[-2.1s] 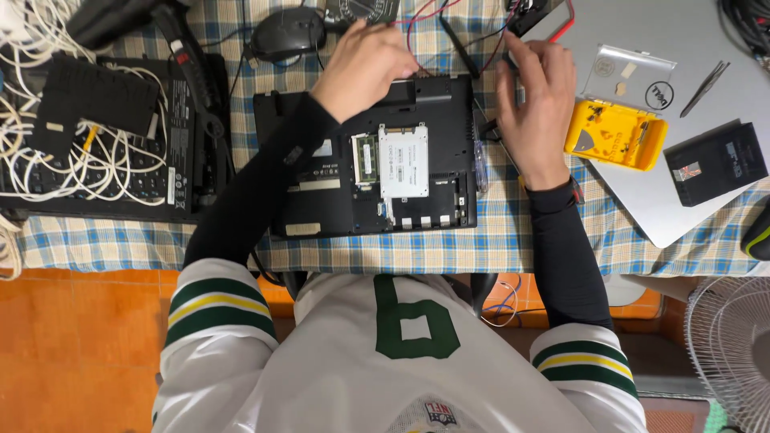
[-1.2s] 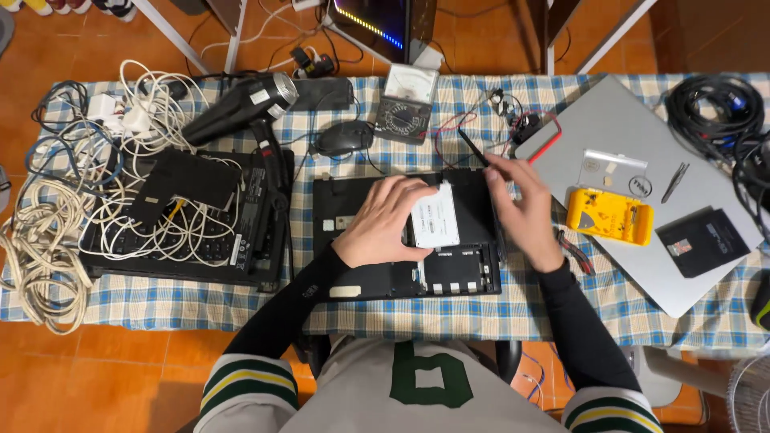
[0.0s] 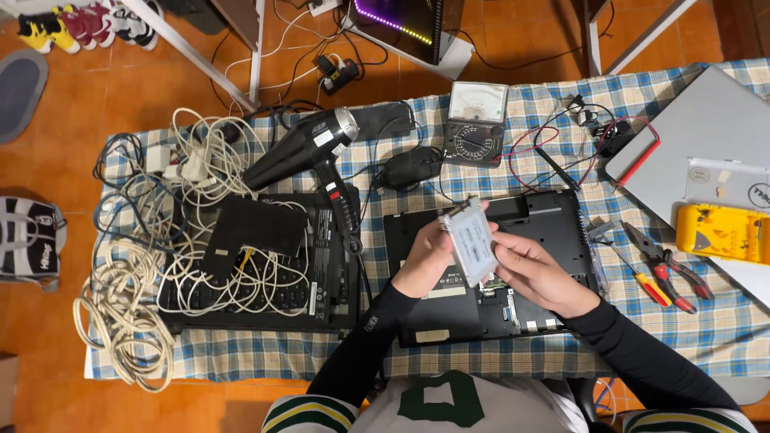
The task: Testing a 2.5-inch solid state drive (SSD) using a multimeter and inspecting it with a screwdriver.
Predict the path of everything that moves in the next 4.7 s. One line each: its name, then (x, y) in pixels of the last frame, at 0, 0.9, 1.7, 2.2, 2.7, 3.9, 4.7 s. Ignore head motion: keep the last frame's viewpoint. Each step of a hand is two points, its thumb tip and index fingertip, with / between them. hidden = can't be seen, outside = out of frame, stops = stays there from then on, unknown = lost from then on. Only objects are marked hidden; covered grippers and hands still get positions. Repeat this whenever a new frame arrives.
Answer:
2.5-inch SSD in metal caddy: (472, 242) (442, 223) (486, 224) (495, 203) (489, 202) (476, 198) (475, 206)
left hand: (440, 239)/(481, 207) (411, 216)/(459, 203) (486, 254)/(487, 193) (482, 236)/(482, 196) (475, 211)/(463, 174) (465, 208)/(464, 177) (498, 232)/(471, 171)
right hand: (503, 248)/(477, 246) (490, 255)/(469, 243) (489, 282)/(512, 200) (495, 244)/(538, 183) (507, 230)/(514, 212) (512, 232)/(522, 210) (509, 242)/(508, 226)

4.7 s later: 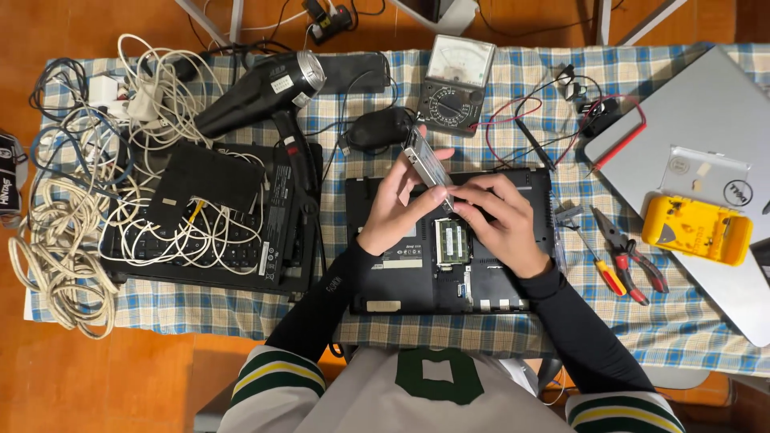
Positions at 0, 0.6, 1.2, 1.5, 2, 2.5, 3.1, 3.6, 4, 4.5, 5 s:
2.5-inch SSD in metal caddy: (430, 170) (425, 165) (418, 148) (424, 150) (419, 151) (426, 151) (421, 157) (402, 159) (397, 174) (407, 182) (413, 187)
yellow and red screwdriver: (599, 263) (599, 263) (599, 263) (609, 258) (670, 280) (657, 264) (656, 347) outside (556, 174) (537, 167) (498, 171)
left hand: (442, 193)/(423, 128) (438, 191)/(419, 131) (423, 168)/(405, 123) (429, 169)/(412, 122) (429, 170)/(415, 118) (434, 171)/(416, 120) (430, 173)/(412, 124) (416, 181)/(394, 130) (414, 190)/(369, 132) (422, 198)/(389, 141) (427, 204)/(400, 148)
right hand: (454, 205)/(454, 189) (452, 208)/(456, 188) (553, 225)/(554, 212) (604, 275)/(623, 269) (682, 291)/(697, 294) (681, 275)/(689, 275) (594, 327)/(626, 338) (462, 395)/(515, 409) (569, 218)/(580, 194) (559, 191)/(572, 168) (532, 173)/(549, 156)

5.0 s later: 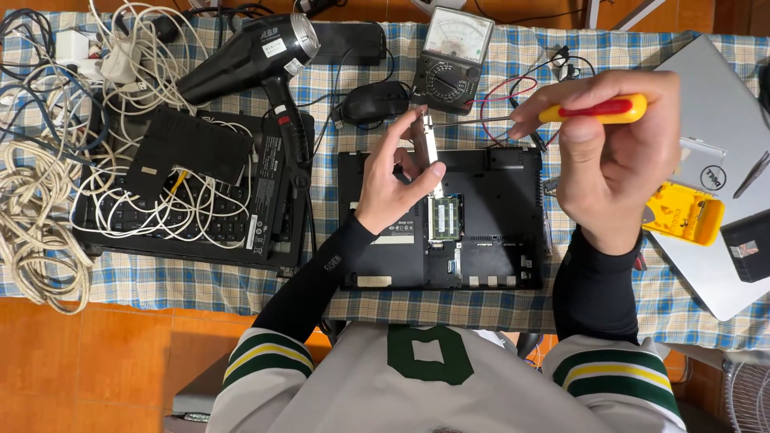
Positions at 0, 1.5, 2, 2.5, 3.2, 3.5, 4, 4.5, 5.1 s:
yellow and red screwdriver: (544, 115) (543, 118) (542, 119) (540, 118) (522, 127) (516, 131) (521, 133) (531, 132) (502, 134)
left hand: (441, 170)/(416, 109) (442, 167)/(416, 108) (445, 167)/(419, 109) (443, 167)/(417, 108) (448, 168)/(428, 110) (449, 170)/(431, 112) (448, 171)/(431, 116) (450, 175)/(435, 121) (446, 170)/(430, 118)
right hand: (577, 121)/(592, 107) (561, 128)/(579, 109) (550, 134)/(580, 110) (546, 127)/(573, 100) (507, 133)/(539, 112) (519, 129)/(536, 121) (515, 138)/(530, 128) (523, 134)/(532, 108) (531, 129)/(521, 132)

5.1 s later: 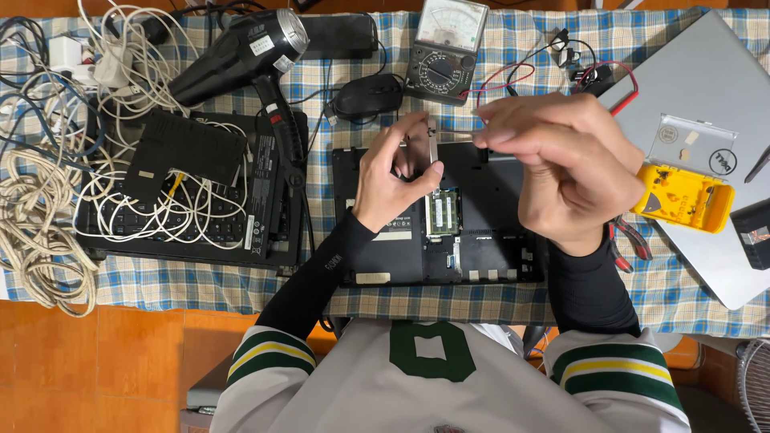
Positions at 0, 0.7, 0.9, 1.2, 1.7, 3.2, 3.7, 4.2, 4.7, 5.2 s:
2.5-inch SSD in metal caddy: (427, 155) (422, 154) (418, 156) (418, 157) (421, 155) (426, 168) (412, 157) (423, 159) stops
yellow and red screwdriver: (479, 133) (501, 137) (509, 134) (500, 142) (502, 134) hidden (460, 150) (466, 155) stops
left hand: (439, 166)/(420, 113) (434, 163)/(416, 111) (428, 156)/(415, 114) (426, 154)/(415, 116) (430, 154)/(413, 112) (440, 147)/(417, 108) (419, 149)/(404, 112) (428, 150)/(416, 112) (434, 165)/(417, 114) (435, 170)/(417, 116)
right hand: (515, 125)/(506, 128) (515, 152)/(529, 123) (522, 140)/(539, 108) (494, 180)/(515, 132) (501, 157)/(532, 111) (491, 198)/(498, 155) (461, 169)/(468, 126) (454, 176)/(456, 142) (463, 182)/(474, 150) (473, 177)/(485, 146)

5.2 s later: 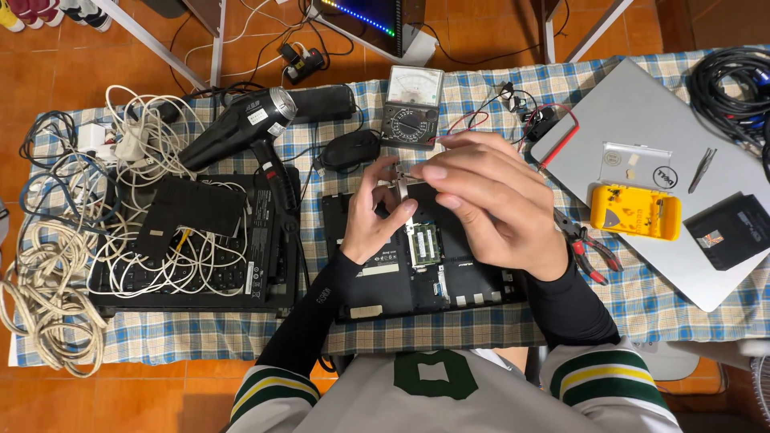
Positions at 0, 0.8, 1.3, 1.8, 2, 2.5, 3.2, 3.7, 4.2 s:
yellow and red screwdriver: (423, 179) (425, 185) (437, 180) (440, 175) (432, 177) (424, 183) (443, 175) (435, 174) (451, 162)
right hand: (430, 196)/(431, 168) (428, 198)/(430, 172) (433, 194)/(436, 165) (439, 185)/(441, 156) (434, 193)/(441, 171) (429, 201)/(434, 174) (437, 184)/(446, 158) (433, 195)/(442, 165) (451, 166)/(459, 132)

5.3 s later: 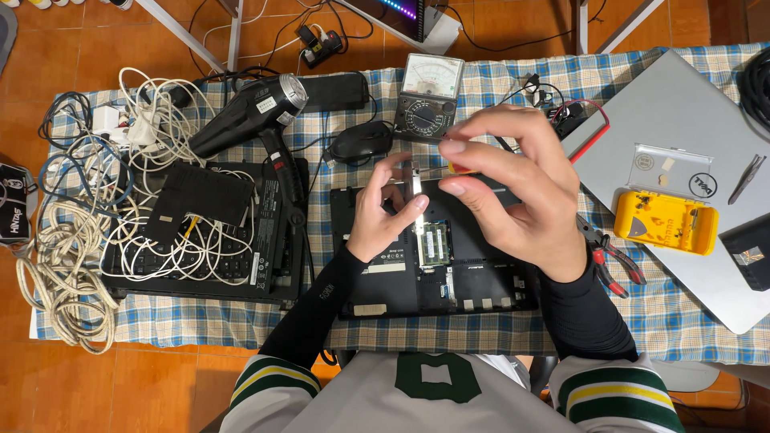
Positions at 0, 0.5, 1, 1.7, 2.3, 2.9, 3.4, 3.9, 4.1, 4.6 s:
right hand: (445, 175)/(454, 141) (459, 163)/(461, 129) (447, 168)/(456, 138) (447, 171)/(453, 124) (450, 166)/(451, 130) (452, 167)/(456, 131) (440, 179)/(450, 148) (438, 182)/(448, 152) (449, 170)/(454, 136) (443, 177)/(453, 152)

